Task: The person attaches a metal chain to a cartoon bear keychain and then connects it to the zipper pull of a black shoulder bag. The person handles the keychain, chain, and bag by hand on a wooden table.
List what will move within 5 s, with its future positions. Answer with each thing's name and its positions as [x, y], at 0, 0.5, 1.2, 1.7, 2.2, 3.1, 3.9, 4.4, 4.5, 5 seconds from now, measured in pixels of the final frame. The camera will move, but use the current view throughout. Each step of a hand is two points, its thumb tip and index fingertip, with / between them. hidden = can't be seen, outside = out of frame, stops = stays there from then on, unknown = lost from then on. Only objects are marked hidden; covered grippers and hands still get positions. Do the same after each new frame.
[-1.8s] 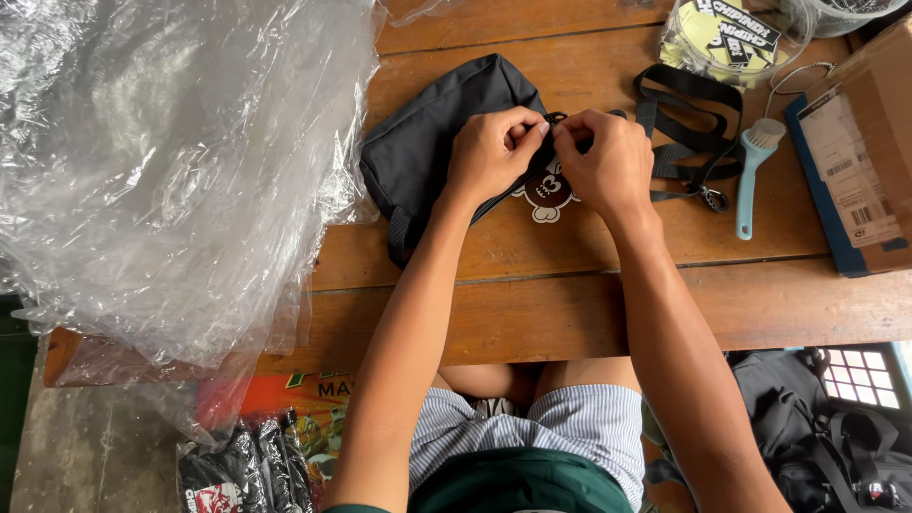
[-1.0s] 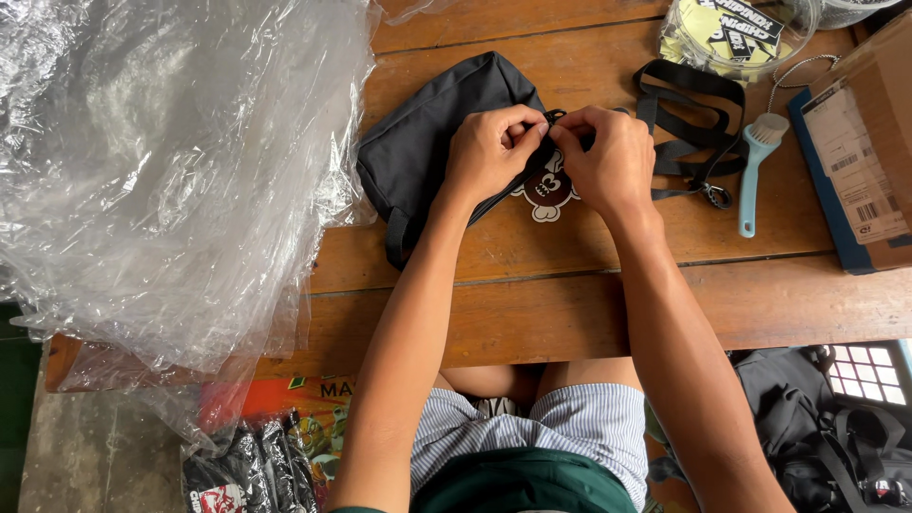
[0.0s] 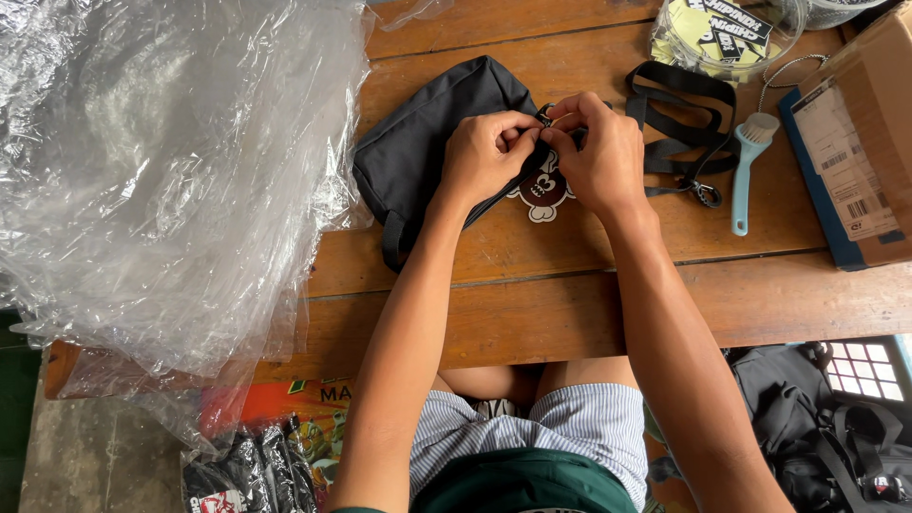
right hand: [552, 133]/[554, 118] [550, 138]/[557, 118] [555, 140]/[551, 115] [563, 140]/[553, 132] [560, 143]/[561, 129] [554, 141]/[564, 126] [556, 140]/[548, 128] stops

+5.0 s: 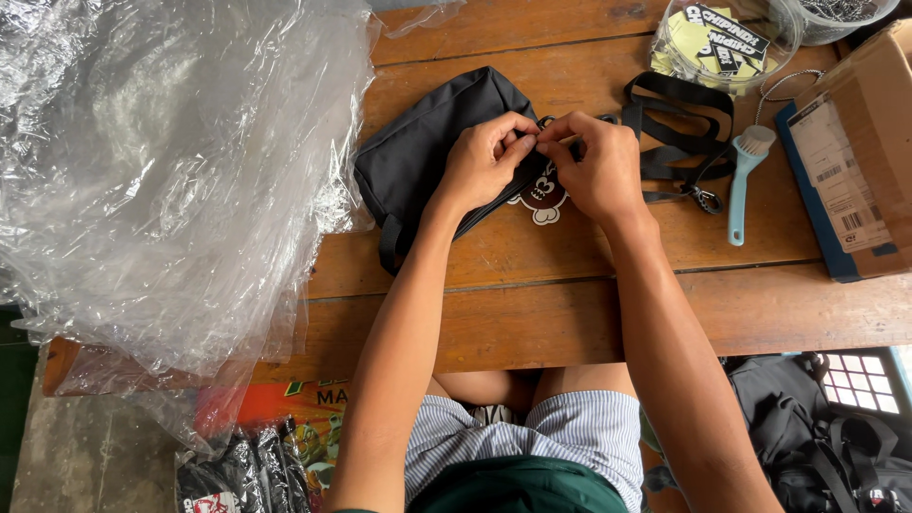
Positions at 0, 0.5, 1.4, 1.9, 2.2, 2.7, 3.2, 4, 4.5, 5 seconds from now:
cartoon bear keychain: [544, 187] [544, 187] [537, 186] [536, 185] [534, 175] [551, 158] [561, 133] [565, 107] [565, 112] [566, 131]
small metal chain: [537, 138] [537, 137] [536, 139] [532, 140] [527, 134] [530, 120] [522, 124] [524, 126] [538, 122] [532, 126]
left hand: [531, 141]/[542, 134] [530, 134]/[535, 133] [523, 130]/[525, 133] [521, 130]/[521, 131] [507, 116]/[509, 116] [502, 111]/[506, 114] [500, 109]/[508, 114] [515, 117]/[524, 126] [532, 125]/[533, 119] [520, 125]/[525, 120]
right hand: [549, 142]/[542, 135] [544, 142]/[553, 136] [550, 147]/[559, 159] [531, 162]/[559, 160] [524, 160]/[548, 150] [564, 137]/[571, 116] [547, 104]/[568, 99] [526, 132]/[530, 128] [537, 133]/[542, 125] [545, 136]/[576, 76]

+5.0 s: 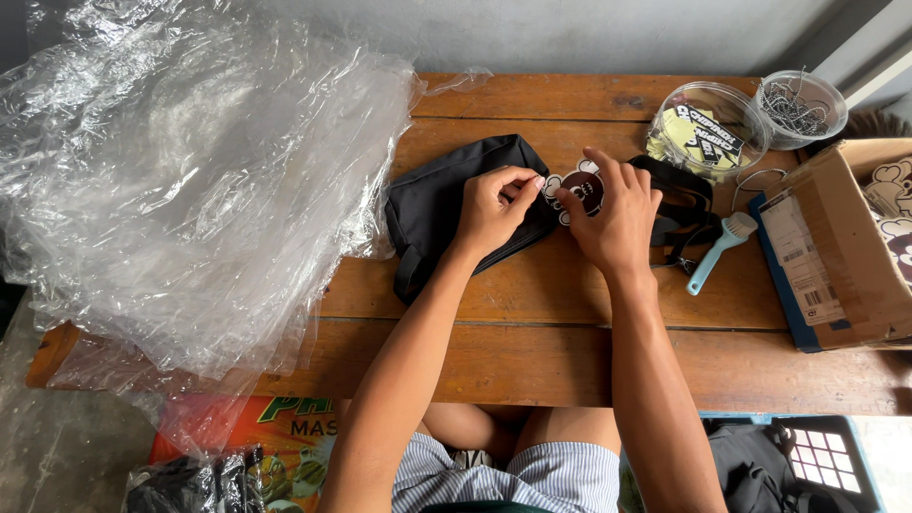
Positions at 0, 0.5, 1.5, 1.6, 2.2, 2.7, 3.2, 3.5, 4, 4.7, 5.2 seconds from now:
cartoon bear keychain: [579, 192] [588, 181] [561, 154] [555, 152] [562, 159] [557, 163] [527, 147] [521, 157] [543, 149] [558, 181] [558, 159]
left hand: [537, 183]/[541, 179] [554, 195]/[559, 193] [543, 182]/[542, 172] [539, 180]/[540, 171] [546, 187]/[548, 176] [539, 182]/[534, 184] [531, 170]/[527, 166] [541, 188]/[534, 173] [541, 174]/[536, 176] [537, 187]/[543, 175] [541, 192]/[531, 174]
right hand: [558, 195]/[589, 149] [575, 170]/[611, 139] [541, 189]/[553, 179] [537, 191]/[548, 179] [551, 194]/[552, 189] [544, 198]/[549, 197] [543, 192]/[549, 192] [547, 191]/[549, 191] [541, 195]/[546, 195] [553, 199]/[551, 193] [548, 192]/[545, 190]

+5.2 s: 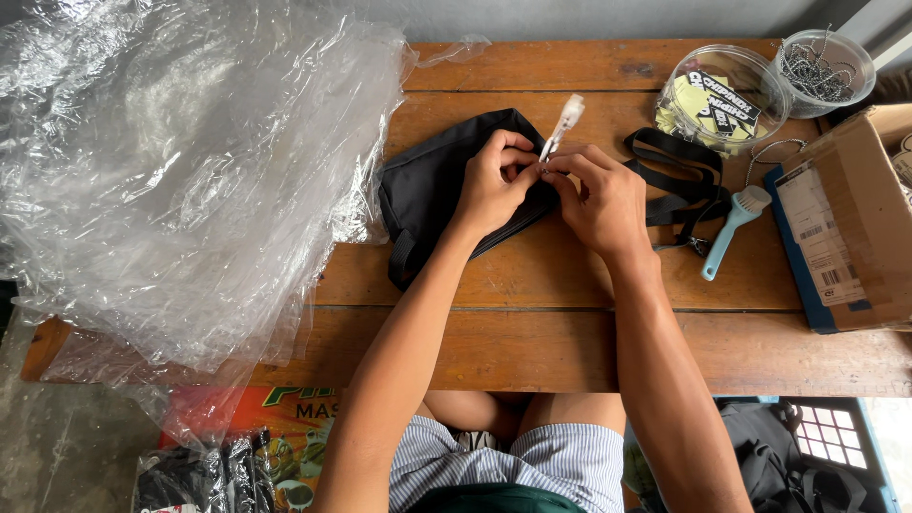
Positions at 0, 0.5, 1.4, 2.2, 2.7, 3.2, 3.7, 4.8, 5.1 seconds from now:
cartoon bear keychain: [560, 133] [580, 149] [541, 134] [560, 136] [571, 138] [574, 141] [594, 149] [593, 140] [563, 140]
small metal chain: [542, 165] [546, 168] [544, 158] [549, 163] [556, 165] [555, 167] hidden [573, 171] [571, 166]
left hand: [542, 169]/[532, 150] [542, 172]/[549, 164] [539, 168]/[527, 147] [544, 168]/[521, 140] [556, 174]/[537, 153] [547, 170]/[535, 161] [549, 176]/[544, 169] [567, 178]/[569, 181] [566, 173]/[567, 175]
right hand: [550, 168]/[547, 166] [555, 173]/[555, 170] [555, 167]/[546, 159] [562, 168]/[552, 160] [567, 171]/[557, 163] [574, 165]/[558, 168] [576, 175]/[569, 168] [590, 171]/[583, 167] [585, 166]/[583, 164]

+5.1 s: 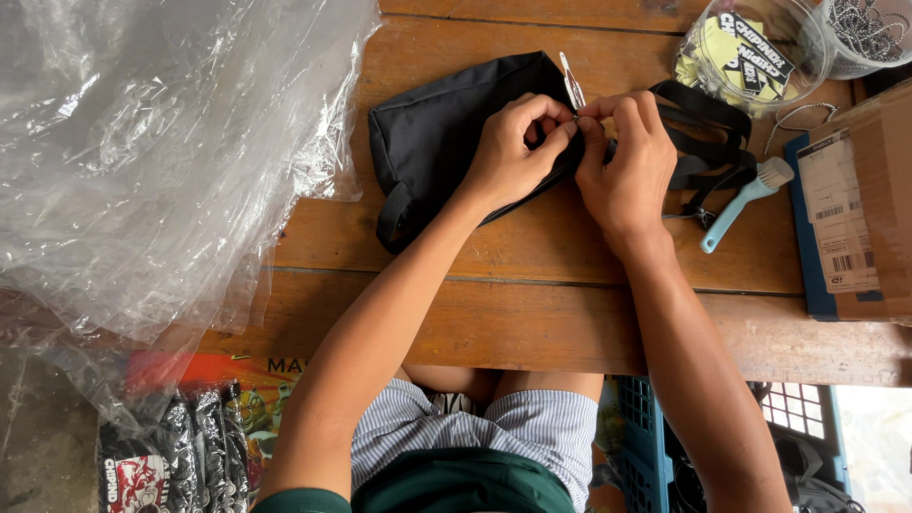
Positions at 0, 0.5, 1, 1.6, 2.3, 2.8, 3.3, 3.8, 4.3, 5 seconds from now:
cartoon bear keychain: [571, 86] [582, 80] [569, 95] [561, 84] [554, 76] [550, 80] [550, 76] [571, 58] [541, 80] [543, 86]
left hand: [571, 126]/[571, 130] [574, 128]/[582, 115] [575, 134]/[576, 130] [574, 115]/[571, 131] [572, 102]/[575, 100] [563, 102]/[561, 103] [571, 118]/[569, 94] [568, 110]/[575, 103] [566, 113]/[571, 113] [573, 119]/[571, 111]
right hand: [594, 120]/[592, 117] [592, 122]/[588, 121] [593, 123]/[585, 119] [597, 119]/[590, 116] [580, 120]/[574, 124] [583, 120]/[576, 122] [591, 118]/[584, 115] [586, 119]/[584, 120] [587, 117]/[581, 116] [580, 112]/[577, 112]

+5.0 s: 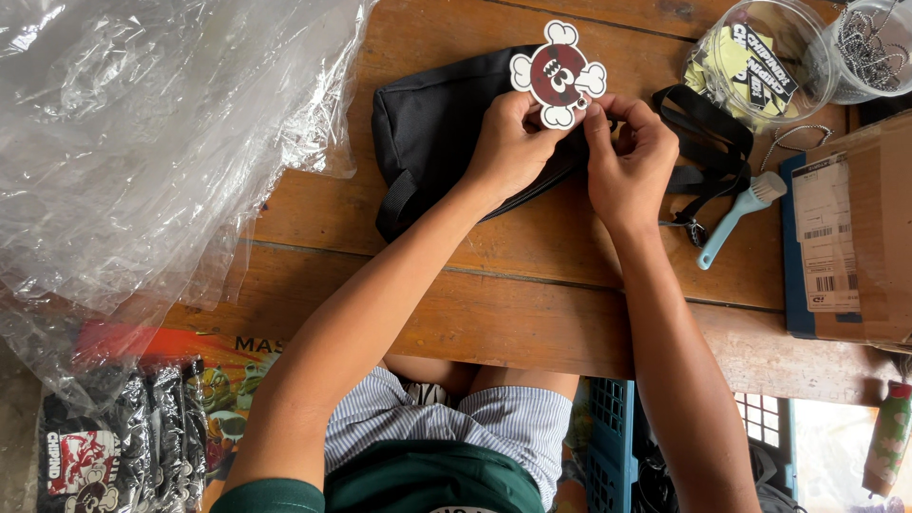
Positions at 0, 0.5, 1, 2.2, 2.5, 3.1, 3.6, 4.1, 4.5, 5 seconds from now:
cartoon bear keychain: [559, 76] [579, 85] [558, 94] [570, 83] [576, 80] [575, 90] [571, 86] [571, 88] [570, 88] [578, 79]
small metal chain: [586, 104] [595, 115] [591, 125] [590, 122] [590, 120] [593, 122] [590, 116] stops
left hand: [586, 113]/[584, 105] [582, 125]/[563, 136] [587, 132]/[592, 123] [579, 126]/[581, 132] [584, 135]/[593, 133] [577, 132]/[596, 127] [581, 127]/[589, 113] [581, 125]/[581, 132] [584, 129]/[581, 138] [577, 124]/[571, 139]
right hand: [595, 107]/[590, 107] [589, 120]/[610, 91] [588, 128]/[601, 93] [589, 122]/[589, 103] [591, 119]/[592, 104] [583, 131]/[589, 108] [591, 122]/[619, 95] [593, 118]/[626, 101] [595, 116]/[628, 104] [590, 121]/[633, 115]

